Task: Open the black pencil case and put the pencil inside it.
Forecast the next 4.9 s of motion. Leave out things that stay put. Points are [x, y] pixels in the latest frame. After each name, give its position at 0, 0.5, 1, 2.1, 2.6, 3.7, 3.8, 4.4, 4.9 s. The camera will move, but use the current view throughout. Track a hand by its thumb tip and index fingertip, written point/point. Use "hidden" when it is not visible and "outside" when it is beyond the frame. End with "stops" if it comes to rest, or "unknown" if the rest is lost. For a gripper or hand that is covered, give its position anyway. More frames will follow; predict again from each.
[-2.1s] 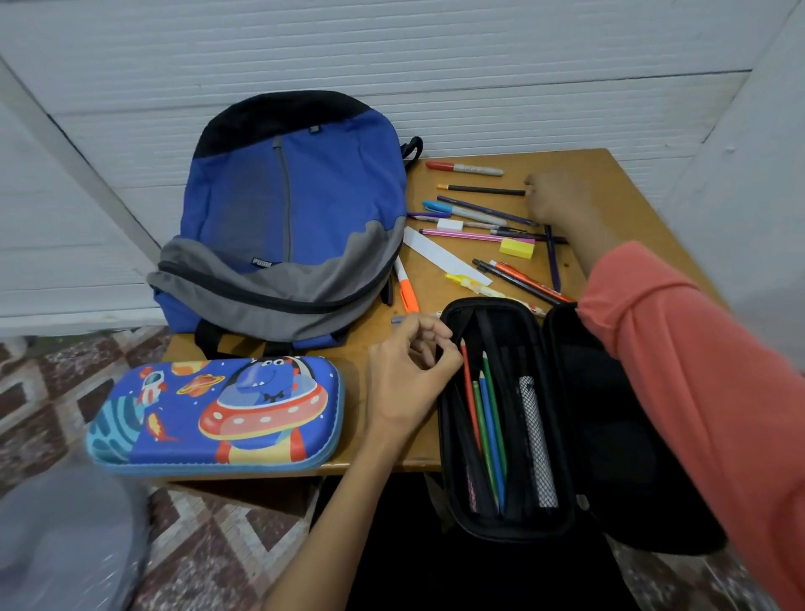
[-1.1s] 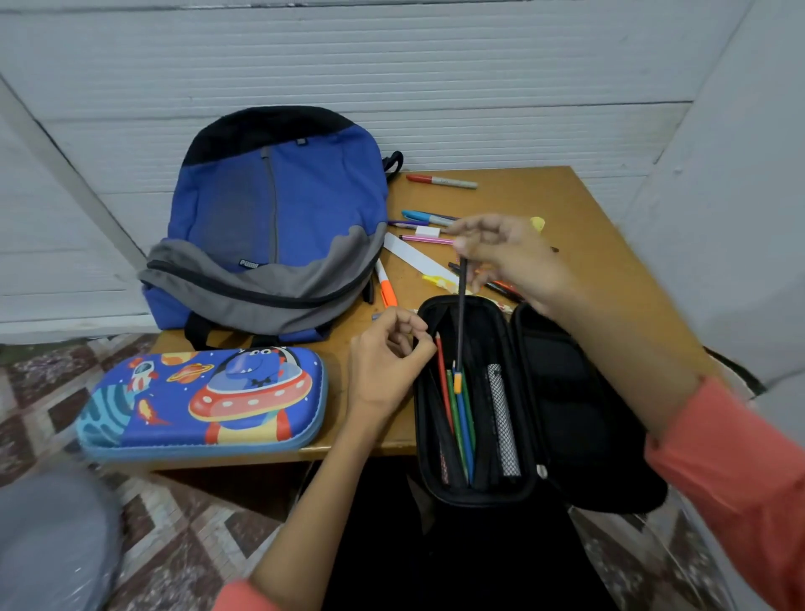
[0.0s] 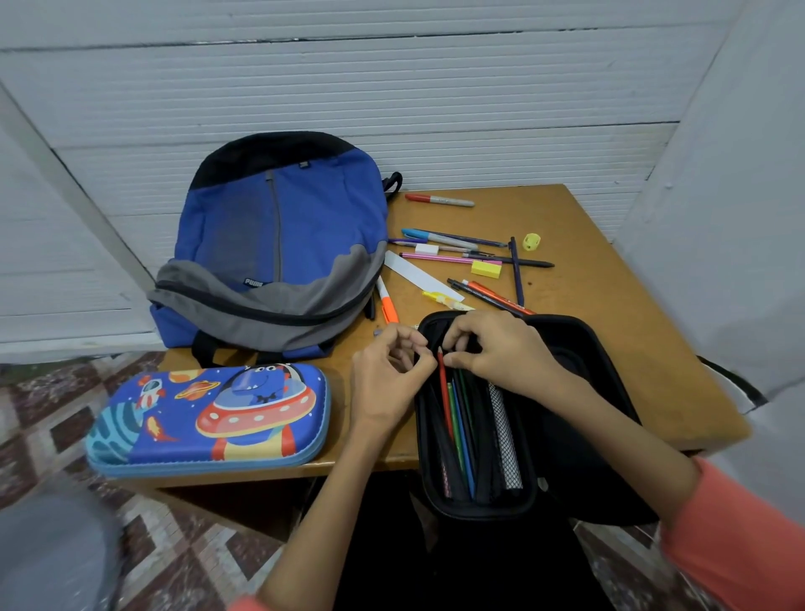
pale pink pencil: [445, 248] [445, 248] [445, 248] [449, 359] [448, 399] [440, 407] [440, 407] [440, 407] hidden
dark blue pencil: [463, 238] [463, 238] [463, 238] [463, 238] [463, 238] [463, 238] [468, 231] [498, 209] [455, 398]
right hand: [439, 356]/[443, 350] [479, 235]/[467, 238] [478, 241]/[475, 238] [449, 409]/[436, 309] [445, 402]/[439, 375] [512, 230]/[501, 223] [508, 237]/[499, 231] [536, 178]/[532, 172] [433, 346]/[435, 337]

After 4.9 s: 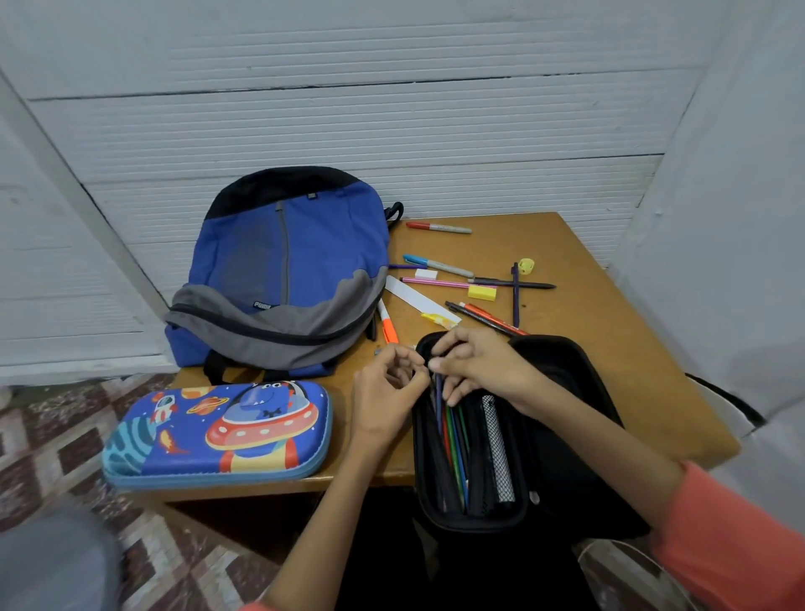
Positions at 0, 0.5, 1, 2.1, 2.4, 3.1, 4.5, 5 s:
dark blue pencil: [439, 403] [437, 404] [439, 422] hidden hidden hidden hidden hidden
purple pen: [413, 267] [413, 267] [413, 267] [413, 267] [409, 276] [487, 356] [450, 432] [450, 432]
pink striped pen: [443, 282] [443, 282] [443, 282] [443, 282] [443, 282] [443, 282] [445, 287] [432, 259]
right hand: [430, 364]/[432, 356] [434, 375]/[433, 357] [430, 393]/[430, 354] [422, 268]/[422, 265] [430, 267]/[426, 260] [497, 346]/[495, 338] [472, 275]/[466, 277] [450, 267]/[451, 267]

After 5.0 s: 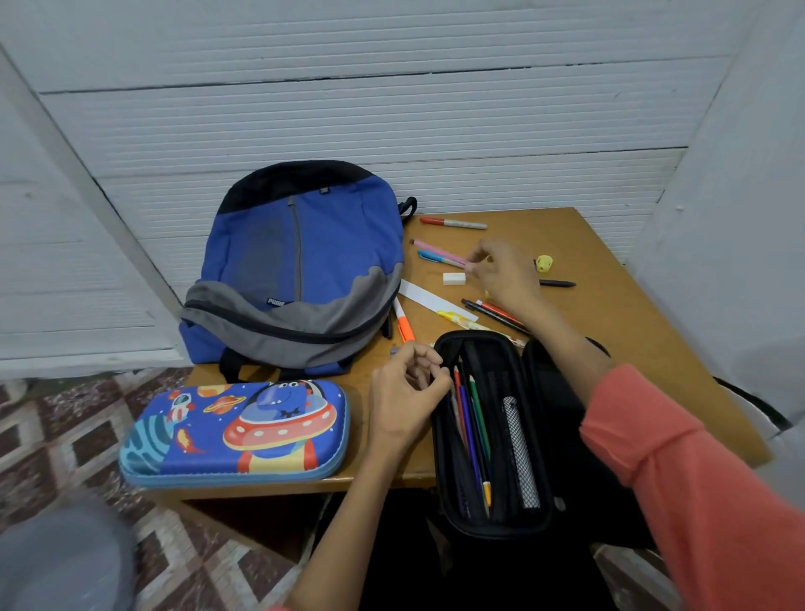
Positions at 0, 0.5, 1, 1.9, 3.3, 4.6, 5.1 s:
pink striped pen: [450, 256] [507, 295] [476, 361] [454, 455] [457, 449] stops
right hand: [467, 264]/[469, 264] [516, 297]/[516, 286] [473, 328]/[485, 306] [444, 382]/[454, 372] [458, 363]/[456, 369] [522, 319]/[524, 315] [479, 337]/[468, 335]

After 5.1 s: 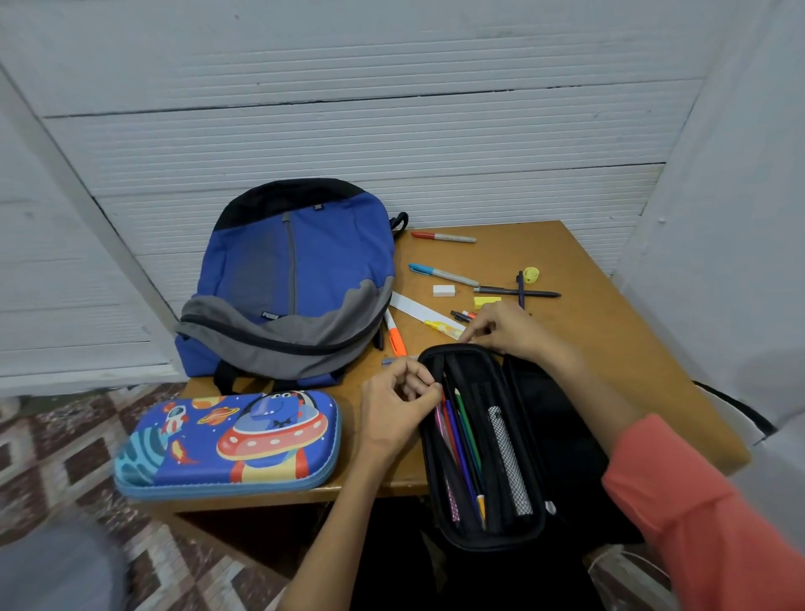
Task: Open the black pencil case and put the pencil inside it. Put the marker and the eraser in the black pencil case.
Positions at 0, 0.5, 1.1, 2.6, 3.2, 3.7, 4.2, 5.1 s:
black pencil case: [531, 447] [532, 446] [530, 441] [534, 442] [534, 443] [526, 435] [516, 424] [516, 424]
white pen with blue cap: [425, 353] [454, 326] [452, 406] [462, 430] [459, 446] stops
orange marker: [395, 334] [395, 334] [395, 334] [395, 334] [395, 334] [395, 334] [395, 334] [456, 315]
black-capped marker: [379, 339] [379, 339] [379, 339] [379, 339] [379, 339] [379, 339] [379, 339] [433, 299]
white ruler: [426, 315] [426, 315] [426, 315] [426, 315] [426, 315] [426, 315] [426, 315] [440, 299]
yellow pen: [445, 330] [445, 330] [445, 330] [445, 330] [445, 330] [445, 330] [445, 330] [467, 295]
white eraser: [444, 290] [444, 290] [444, 290] [444, 290] [444, 290] [444, 290] [444, 290] [470, 281]
orange pen: [472, 316] [472, 316] [472, 316] [472, 316] [472, 316] [472, 316] [472, 316] [490, 312]
black pen: [462, 317] [462, 317] [462, 317] [462, 317] [462, 317] [462, 317] [462, 317] [488, 303]
left hand: [439, 388]/[432, 384] [437, 385]/[431, 382] [430, 378]/[428, 373] [451, 394]/[447, 380] [455, 397]/[449, 385] [385, 318]/[351, 290] [317, 300]/[311, 315] [382, 322]/[349, 292]
right hand: [468, 347]/[457, 345] [481, 307]/[480, 300] [441, 362]/[442, 350] [457, 401]/[460, 372] [477, 389]/[470, 370] [460, 380]/[465, 375] [408, 311]/[402, 303] [458, 310]/[457, 274]

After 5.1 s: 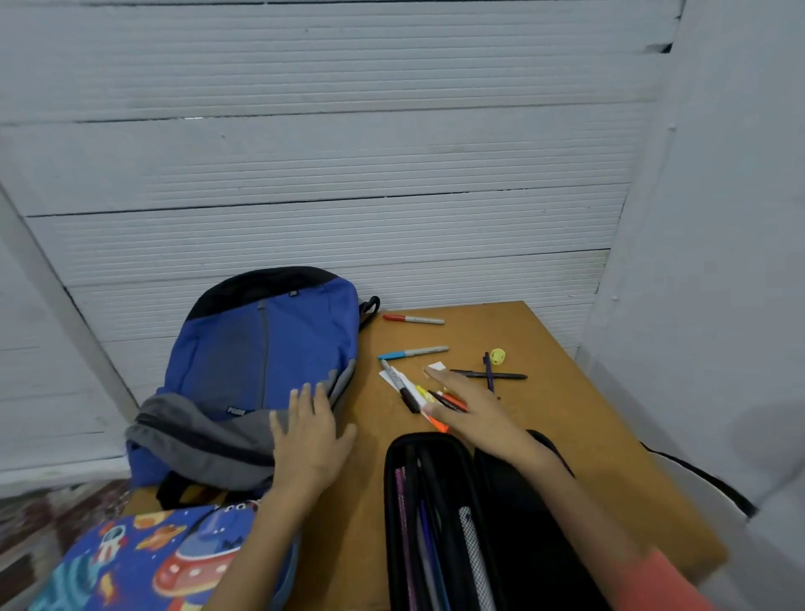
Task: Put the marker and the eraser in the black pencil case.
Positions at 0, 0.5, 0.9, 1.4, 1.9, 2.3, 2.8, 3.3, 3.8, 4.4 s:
black pencil case: [488, 529] [494, 543] [461, 532] [438, 519] stops
yellow pen: [425, 396] [427, 412] stops
orange pen: [455, 402] [472, 414] [472, 414] [472, 414] [479, 415] [511, 416] [501, 390] [458, 432] [446, 454] [450, 500]
black pen: [447, 402] [457, 430] stops
left hand: [349, 415]/[316, 383] [470, 536]/[409, 455] [428, 533]/[379, 447] [400, 502]/[361, 447] [417, 492]/[389, 437] [441, 495]/[433, 456] stops
right hand: [423, 402]/[423, 363] [546, 500]/[539, 467] [506, 491]/[504, 449] [487, 481]/[488, 451] [518, 432]/[518, 423] [549, 423]/[551, 418] [510, 448]/[499, 414] [442, 465]/[449, 434] [434, 459]/[438, 409] [443, 453]/[443, 450]

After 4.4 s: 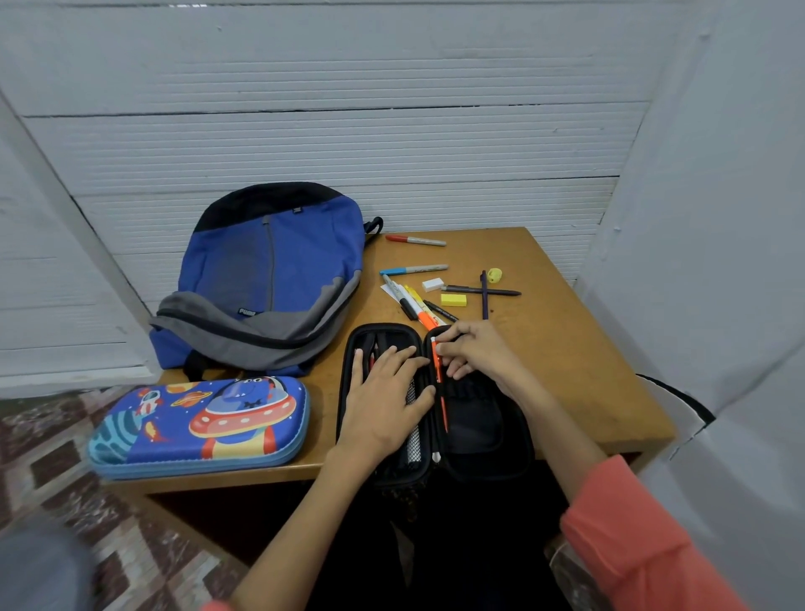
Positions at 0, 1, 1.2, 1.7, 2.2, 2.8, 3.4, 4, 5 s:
black pen: [441, 311] [442, 311] [441, 309] [454, 320] [445, 364] [448, 398] [452, 403] stops
dark blue pen: [484, 297] [484, 297] [484, 297] [484, 297] [484, 297] [484, 297] [483, 290] [486, 288] [448, 349]
left hand: [433, 379]/[428, 349] [428, 382]/[437, 348] [430, 382]/[437, 349] stops
right hand: [437, 349]/[437, 347] [464, 315]/[462, 321] [461, 317]/[464, 323] [454, 320]/[462, 296] [443, 366]/[445, 324] [442, 369]/[437, 358] [480, 303]/[473, 300] [474, 308]/[503, 266] [450, 365]/[446, 330]

